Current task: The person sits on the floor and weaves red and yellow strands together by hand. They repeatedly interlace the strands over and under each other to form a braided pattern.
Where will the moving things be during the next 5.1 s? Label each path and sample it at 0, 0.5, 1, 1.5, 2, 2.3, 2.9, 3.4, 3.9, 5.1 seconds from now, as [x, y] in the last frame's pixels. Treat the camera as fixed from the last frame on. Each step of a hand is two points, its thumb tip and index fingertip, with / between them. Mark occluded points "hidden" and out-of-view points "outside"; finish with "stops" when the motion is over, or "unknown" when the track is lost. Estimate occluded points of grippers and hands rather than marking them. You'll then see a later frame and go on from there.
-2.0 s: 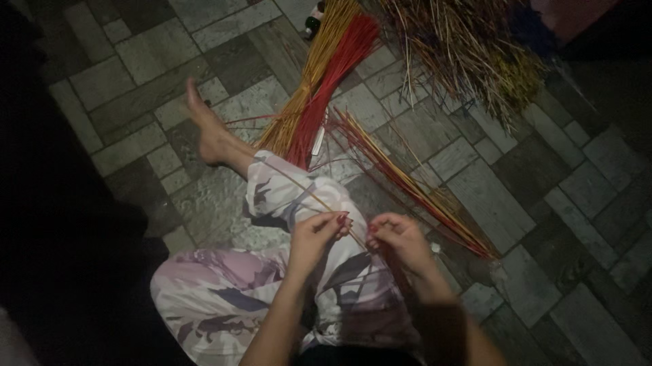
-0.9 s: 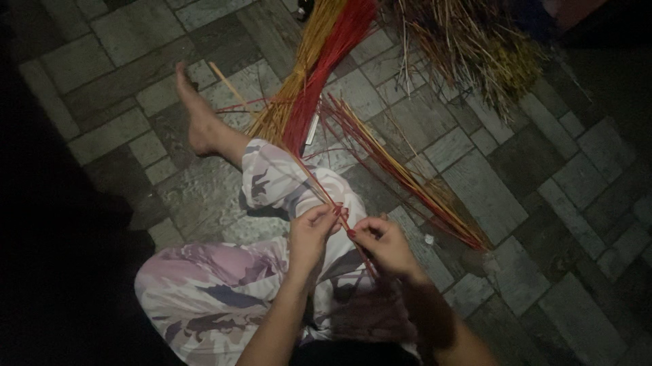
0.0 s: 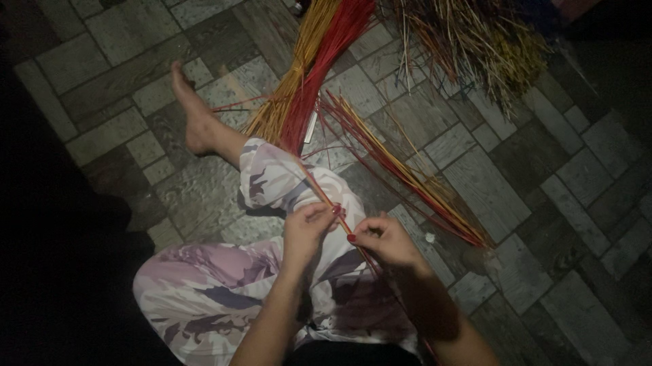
red strand: hidden hidden hidden hidden hidden hidden [405, 181] [399, 189] [350, 224] [357, 217]
left hand: [332, 212]/[336, 207] [336, 205]/[316, 187] [344, 243]/[343, 215] [342, 248]/[348, 220] [341, 243]/[346, 219] [341, 241]/[345, 219] [340, 241]/[344, 217] [340, 241]/[344, 218] [340, 233]/[342, 213] [336, 241]/[344, 224]
right hand: [353, 238]/[354, 239] [355, 239]/[356, 241] [357, 238]/[358, 242] [376, 247]/[371, 245] [388, 190]/[393, 188] [392, 188]/[395, 186] [406, 183]/[404, 177] [406, 194]/[401, 185] [352, 244]/[359, 233] [353, 230]/[353, 233]

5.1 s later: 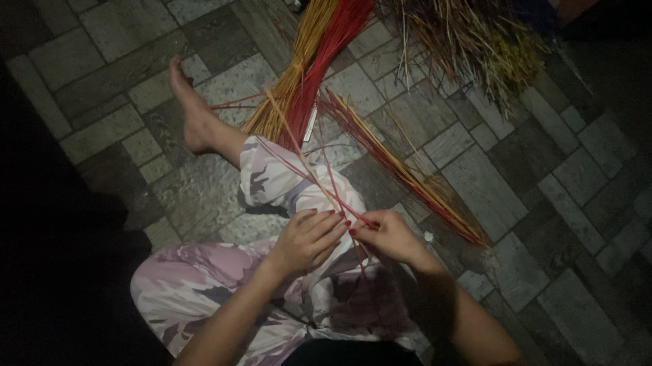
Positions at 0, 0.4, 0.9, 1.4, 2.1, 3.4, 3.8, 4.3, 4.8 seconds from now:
red strand: [359, 218] [356, 218] [358, 206] [360, 212] [357, 204] [353, 224] [336, 202] [330, 202] [338, 213]
right hand: [355, 230]/[354, 233] [348, 231]/[349, 230] [355, 219]/[357, 218] [352, 226]/[355, 229] [361, 217]/[356, 210] [369, 235]/[363, 222] [337, 198]/[335, 184] [329, 197]/[327, 186] [337, 199]/[335, 188]

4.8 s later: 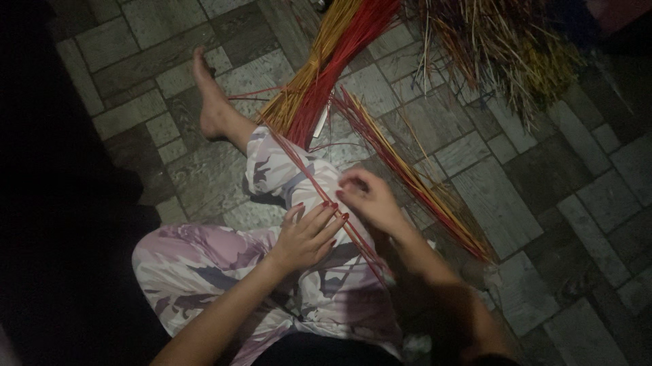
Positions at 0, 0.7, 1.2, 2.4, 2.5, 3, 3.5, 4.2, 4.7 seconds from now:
red strand: [340, 210] [337, 203] [332, 195] [363, 202] [377, 195] [407, 184] [387, 165] [317, 168] [321, 178]
right hand: [340, 197]/[339, 186] [348, 204]/[342, 196] [334, 180]/[327, 179] [389, 200]/[385, 199] [410, 187]/[409, 188] [466, 170]/[464, 171] [396, 162]/[390, 154] [319, 168]/[317, 164] [323, 180]/[325, 176]

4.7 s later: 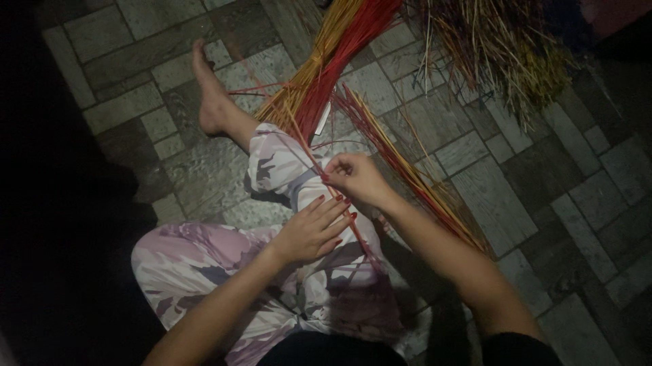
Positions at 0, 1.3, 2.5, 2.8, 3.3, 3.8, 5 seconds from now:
yellow strand: hidden [410, 167] [411, 164] [348, 169] [322, 154] [324, 134] [336, 161]
right hand: [326, 178]/[328, 174] [406, 163]/[406, 161] [413, 155]/[409, 143] [356, 172]/[342, 157] [327, 165]/[323, 161] [323, 133]/[322, 129] [341, 150]/[328, 139]

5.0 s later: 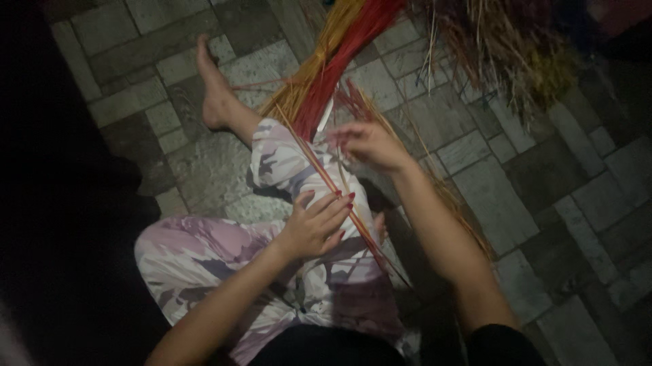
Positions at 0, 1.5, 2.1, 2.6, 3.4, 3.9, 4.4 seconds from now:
yellow strand: [339, 158] [332, 171] [336, 175] [335, 173] [334, 181] [333, 180] [337, 188]
right hand: [345, 147]/[331, 136] [336, 183]/[338, 182] [340, 185]/[340, 183] [338, 186]/[340, 183] [339, 190]/[339, 185] [338, 185]/[339, 173] [337, 198]/[337, 193]

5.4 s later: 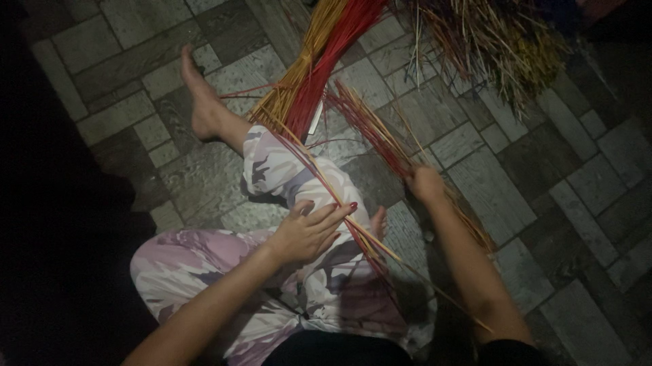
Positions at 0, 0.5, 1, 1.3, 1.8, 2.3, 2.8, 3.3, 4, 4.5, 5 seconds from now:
red strand: hidden [418, 177] [426, 166] [427, 153] [364, 179] [376, 183] [354, 191] [365, 190] [359, 191] [367, 187] [367, 186]
yellow strand: hidden hidden hidden hidden hidden hidden hidden hidden [419, 163] [426, 153] [447, 136]
left hand: [337, 235]/[339, 221] [337, 234]/[338, 222] [334, 234]/[339, 218] [335, 235]/[339, 217] [337, 233]/[341, 215] [338, 232]/[342, 209] [338, 232]/[341, 206] [337, 233]/[343, 208] [336, 233]/[341, 210] [337, 231]/[343, 205] [338, 229]/[344, 203]
right hand: [407, 177]/[408, 172] [415, 177]/[415, 173] [427, 166]/[425, 166] [437, 157]/[436, 155] [372, 178]/[368, 177] [382, 181]/[379, 178] [357, 190]/[355, 186] [415, 158]/[419, 156] [414, 170]/[417, 168] [434, 158]/[431, 152] [448, 137]/[445, 133]

